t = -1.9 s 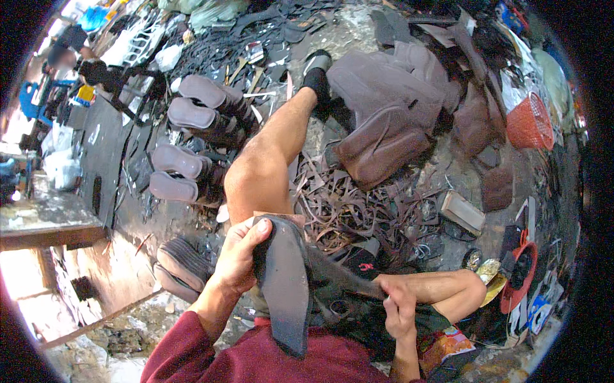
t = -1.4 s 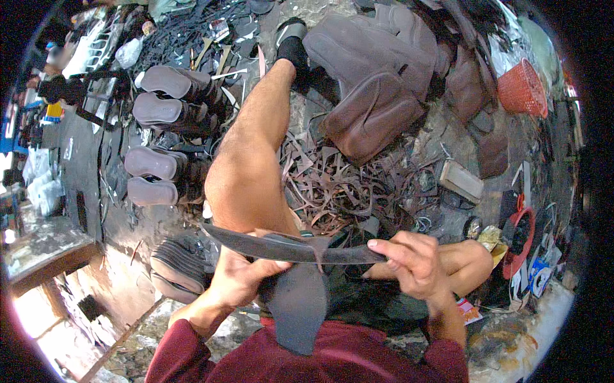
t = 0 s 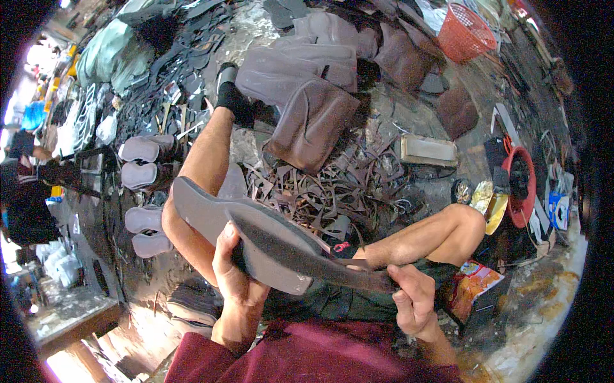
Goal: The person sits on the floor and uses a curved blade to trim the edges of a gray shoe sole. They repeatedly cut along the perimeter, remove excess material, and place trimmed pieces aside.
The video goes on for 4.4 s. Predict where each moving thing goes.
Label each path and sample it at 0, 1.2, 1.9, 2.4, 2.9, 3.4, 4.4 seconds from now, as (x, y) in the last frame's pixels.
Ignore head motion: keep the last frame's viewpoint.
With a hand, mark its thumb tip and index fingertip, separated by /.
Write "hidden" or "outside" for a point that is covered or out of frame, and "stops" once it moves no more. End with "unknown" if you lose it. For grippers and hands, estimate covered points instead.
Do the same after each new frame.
long curved knife with wooden handle: (321, 266) (347, 116) (431, 117) (502, 133) (427, 141) (361, 110) (471, 148)
gray shoe sole with brown backing: (245, 235) (285, 266) (327, 228) (323, 252) (155, 250) (155, 250) (145, 247)
gray shoe sole with brown backing: (297, 120) (297, 120) (297, 120) (297, 120) (297, 120) (297, 120) (332, 232)
gray shoe sole with brown backing: (324, 132) (324, 132) (324, 132) (324, 132) (324, 132) (324, 132) (372, 197)
left hand: (229, 229)/(247, 212) (286, 291)/(287, 257) (314, 271)/(286, 219) (288, 264)/(295, 262) (150, 255)/(144, 262) (153, 252)/(150, 260) (308, 237)/(275, 179)
right hand: (394, 295)/(388, 269) (373, 205)/(371, 171) (359, 216)/(363, 193) (397, 240)/(392, 213) (400, 190)/(399, 175) (342, 153)/(344, 146) (395, 198)/(417, 198)

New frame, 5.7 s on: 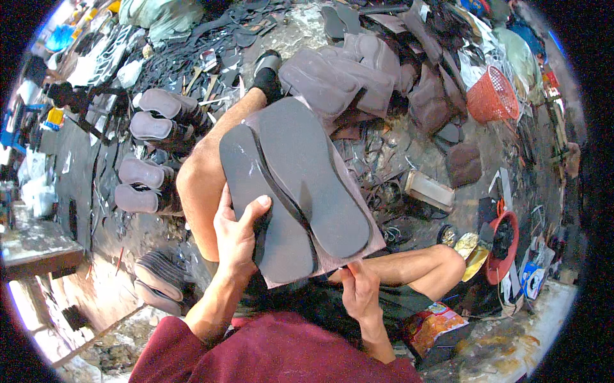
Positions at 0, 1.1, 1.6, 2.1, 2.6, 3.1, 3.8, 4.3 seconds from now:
long curved knife with wooden handle: (309, 230) (310, 152) (299, 266) (242, 224) (249, 158) (330, 233) (289, 216) (289, 164)
gray shoe sole with brown backing: (264, 206) (270, 230) (239, 278) (240, 270) (222, 174) (283, 186) (255, 192) (268, 230)
gray shoe sole with brown backing: (317, 177) (339, 160) stops
left hand: (267, 199)/(247, 174) (282, 242)/(258, 204) (230, 221)/(250, 213) (256, 245)/(263, 236) (231, 236)/(238, 178) (291, 201)/(294, 187) (258, 217)/(274, 211) (274, 255)/(263, 209)
right hand: (340, 273)/(339, 260) (298, 269)/(314, 208) (334, 291)/(332, 277) (314, 233)/(295, 211) (345, 246)/(332, 219) (364, 280)/(374, 253) (323, 258)/(323, 237) (307, 186)/(298, 169)

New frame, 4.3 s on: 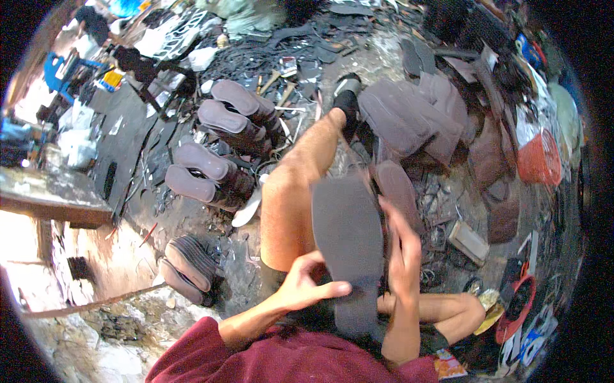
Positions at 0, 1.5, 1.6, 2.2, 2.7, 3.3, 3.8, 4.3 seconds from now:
long curved knife with wooden handle: (376, 196) (418, 159) (456, 194) (362, 237) (474, 203) (440, 176) (461, 169) (393, 269)
gray shoe sole with brown backing: (350, 254) (336, 238) (359, 223) (343, 244) (382, 248) (178, 187) (188, 183) (188, 183)
gray shoe sole with brown backing: (398, 191) (398, 191) (398, 191) (398, 191) (398, 191) (398, 191) (409, 188) (322, 283)
left hand: (344, 277)/(339, 231) (336, 256)/(349, 223) (371, 232)/(363, 212) (358, 273)/(349, 245) (359, 231)/(331, 189) (197, 180)/(170, 198) (324, 230)/(278, 173) (323, 225)/(333, 220)
right hand: (388, 221)/(381, 202) (425, 286)/(433, 256) (427, 294)/(432, 259) (400, 292)/(402, 272) (409, 245)/(412, 233) (423, 199)/(426, 200) (420, 223)/(439, 219) (406, 313)/(410, 295)

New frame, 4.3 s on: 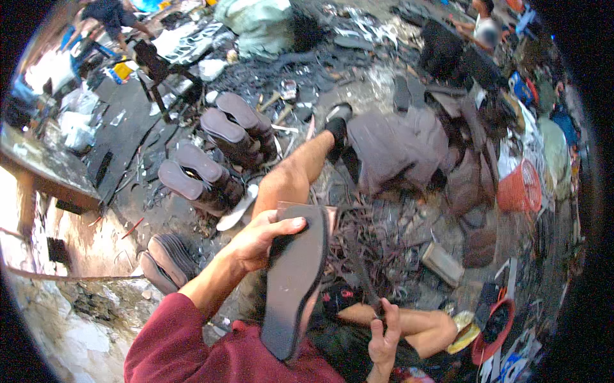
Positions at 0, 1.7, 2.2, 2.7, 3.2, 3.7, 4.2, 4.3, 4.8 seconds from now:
long curved knife with wooden handle: (365, 278) (263, 234) (410, 199) (345, 255) (331, 167) (315, 291) (307, 246) (300, 237) (364, 211)
gray shoe sole with brown backing: (296, 278) (289, 292) (352, 207) (318, 226) (315, 239) (279, 279) (281, 276) (279, 276) (282, 227)
left hand: (301, 219)/(311, 219) (308, 272)/(309, 265) (359, 217)/(356, 203) (337, 244)/(328, 229) (328, 277)/(316, 247) (289, 235)/(298, 235) (296, 259)/(300, 253) (298, 263)/(301, 258) (284, 255)/(306, 241)
right hand: (376, 320)/(380, 303) (334, 248)/(316, 231) (387, 293)/(395, 267) (365, 312)/(371, 294) (345, 220)/(351, 198) (334, 323)/(339, 307) (365, 272)/(359, 247) (359, 257)/(352, 232) (384, 261)/(373, 246)

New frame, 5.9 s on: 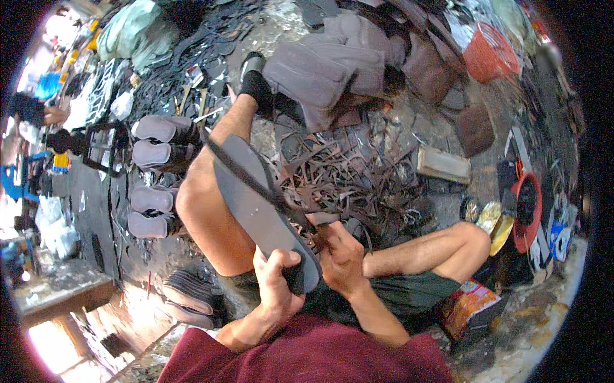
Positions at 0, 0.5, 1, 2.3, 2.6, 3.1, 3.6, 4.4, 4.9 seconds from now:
long curved knife with wooden handle: (264, 191) (359, 118) (388, 118) (441, 64) (406, 197) (341, 240) (309, 191) (288, 101) (458, 129)
gray shoe sole with brown backing: (264, 213) (258, 212) (147, 200) (145, 205) stops
gray shoe sole with brown backing: (301, 84) (301, 84) (301, 84) (321, 162) (270, 158) (265, 183) (285, 194) (276, 199) (171, 150)
gray shoe sole with brown backing: (316, 63) (316, 63) (316, 63) (346, 142) (319, 126) (315, 152) (345, 166) (297, 150) (297, 150)
left hand: (289, 252)/(287, 234) (275, 286)/(268, 236) (170, 185)/(154, 201) (302, 194)/(283, 168) (254, 165)/(256, 154) (250, 186)/(253, 178) (274, 197)/(274, 189) (285, 232)/(276, 213) (163, 158)/(170, 142)
right hand: (318, 239)/(314, 219) (360, 173)/(360, 155) (395, 153)/(397, 140) (413, 114)/(423, 124) (399, 256)/(405, 229) (381, 280)/(379, 265) (327, 238)/(326, 223) (283, 178)/(288, 136) (440, 208)/(449, 183)

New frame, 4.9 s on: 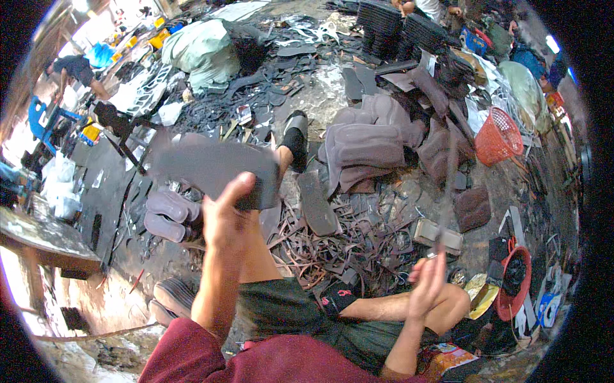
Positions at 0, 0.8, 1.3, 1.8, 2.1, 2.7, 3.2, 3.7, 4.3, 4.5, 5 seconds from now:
long curved knife with wooden handle: (447, 201) (344, 230) (339, 226) (345, 272) (324, 285) (277, 244) (257, 265) (285, 287) (244, 254) (243, 248) (329, 186)
gray shoe sole with brown backing: (216, 170) (300, 191) (289, 204) (284, 235) (270, 255) (277, 273) (272, 305) (271, 313) (268, 306) (269, 310) (271, 219)
left hand: (237, 170)/(240, 162) (314, 182)/(328, 181) (309, 203)/(320, 198) (310, 238)/(314, 232) (301, 274)/(296, 257) (306, 312)/(306, 284) (258, 250)/(266, 248) (260, 265)/(263, 259) (265, 260)/(270, 253) (276, 270)/(281, 262) (294, 236)/(299, 223)
right hand: (424, 262)/(435, 244) (348, 284)/(358, 267) (358, 285)/(366, 264) (367, 312)/(370, 296) (373, 322)/(372, 304) (324, 280)/(318, 257) (323, 300)/(319, 282) (330, 304)/(325, 286) (316, 278)/(300, 252) (310, 258)/(292, 239) (354, 268)/(367, 239)

